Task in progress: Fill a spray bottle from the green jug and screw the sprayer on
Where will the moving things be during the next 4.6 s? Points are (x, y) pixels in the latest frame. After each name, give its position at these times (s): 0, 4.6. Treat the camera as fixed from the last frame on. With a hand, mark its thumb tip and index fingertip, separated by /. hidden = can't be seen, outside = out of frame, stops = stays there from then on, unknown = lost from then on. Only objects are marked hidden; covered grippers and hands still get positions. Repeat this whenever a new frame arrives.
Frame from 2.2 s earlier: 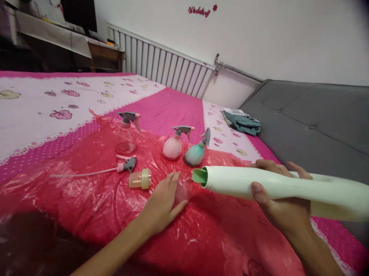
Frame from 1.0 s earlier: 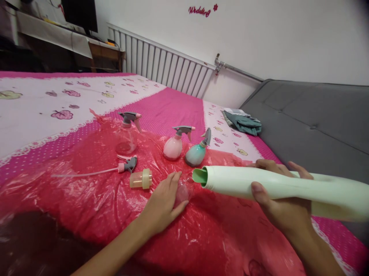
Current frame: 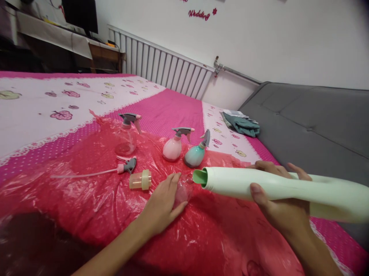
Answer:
pale green jug: (285, 190) (244, 205)
clear round spray bottle body: (181, 192) (175, 197)
left hand: (183, 199)/(182, 175) (172, 209)/(179, 179)
right hand: (250, 183)/(252, 170) (236, 204)/(242, 191)

